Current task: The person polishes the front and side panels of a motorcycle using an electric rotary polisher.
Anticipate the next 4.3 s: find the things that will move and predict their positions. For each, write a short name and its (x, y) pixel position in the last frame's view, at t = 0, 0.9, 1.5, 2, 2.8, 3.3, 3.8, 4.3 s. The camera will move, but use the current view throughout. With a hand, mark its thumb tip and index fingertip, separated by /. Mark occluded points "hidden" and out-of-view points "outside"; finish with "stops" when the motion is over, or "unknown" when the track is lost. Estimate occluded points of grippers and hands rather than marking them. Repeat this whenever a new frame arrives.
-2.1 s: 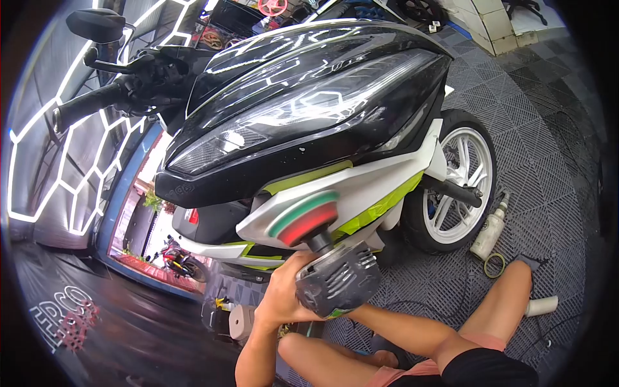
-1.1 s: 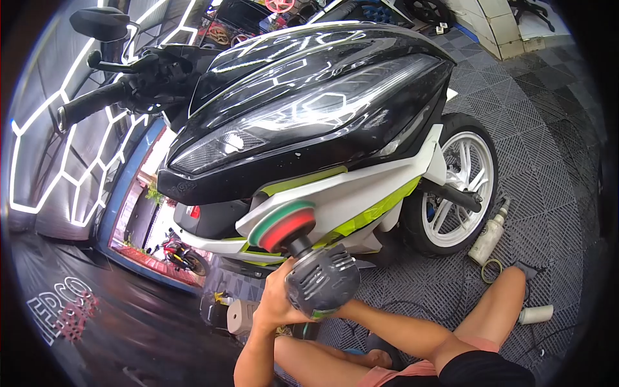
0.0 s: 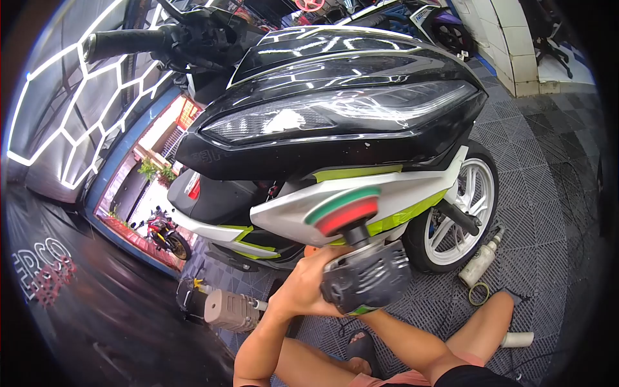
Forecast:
electric rotary polisher with green and red pad: (366, 272) (311, 272) (333, 273) (329, 275) (317, 276) (337, 281) (355, 280) (401, 269)
left hand: (352, 307)/(347, 251) (313, 307)/(308, 261) (317, 306)/(315, 257) (320, 308)/(312, 257) (317, 308)/(305, 257) (340, 315)/(333, 255) (358, 314)/(346, 252) (393, 304)/(395, 235)
right hand: (308, 317)/(310, 270) (299, 306)/(311, 257) (305, 309)/(310, 279) (290, 311)/(298, 260) (279, 315)/(284, 269) (281, 321)/(284, 276) (284, 326)/(286, 281) (287, 329)/(288, 285)

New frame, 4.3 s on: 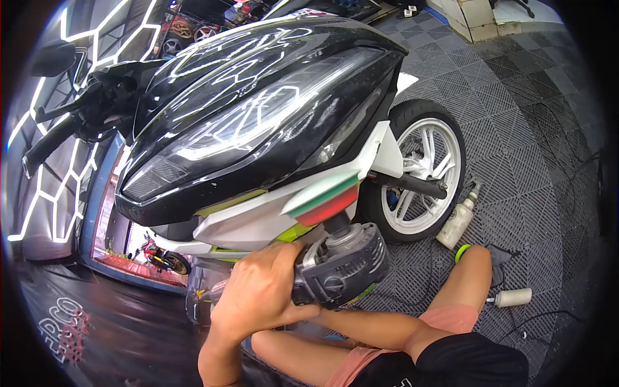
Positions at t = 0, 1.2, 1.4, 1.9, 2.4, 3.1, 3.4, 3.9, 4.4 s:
electric rotary polisher with green and red pad: (339, 264) (296, 280) (321, 270) (331, 269) (259, 286) (241, 283) (236, 280) (288, 309) (284, 333)
left hand: (315, 309)/(300, 244) (298, 316)/(270, 265) (313, 311)/(290, 255) (312, 309)/(294, 255) (262, 319)/(239, 272) (242, 314)/(224, 270) (238, 319)/(217, 280) (270, 318)/(294, 295) (281, 349)/(308, 318)

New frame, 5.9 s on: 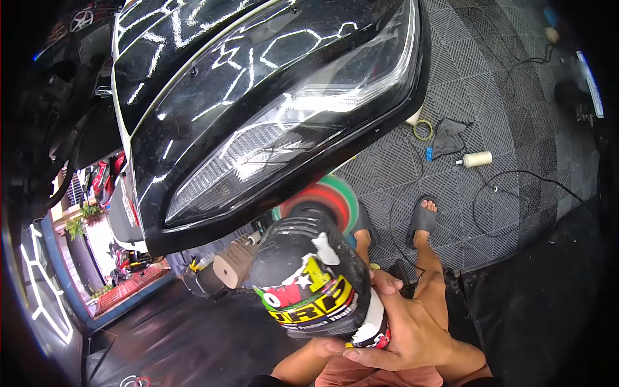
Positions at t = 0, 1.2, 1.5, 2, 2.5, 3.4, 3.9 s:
electric rotary polisher with green and red pad: (309, 271) (266, 270) (252, 273) (250, 267) (330, 269) (221, 264) (217, 252)
left hand: (312, 356)/(364, 272) (274, 330)/(311, 270) (258, 327)/(291, 273) (254, 315)/(288, 265) (317, 331)/(334, 267) (214, 303)/(237, 267) (210, 287)/(234, 258)
right hand: (346, 355)/(371, 273) (298, 335)/(318, 272) (276, 332)/(300, 277) (267, 329)/(296, 274) (308, 337)/(341, 291) (237, 314)/(251, 275) (227, 301)/(246, 264)

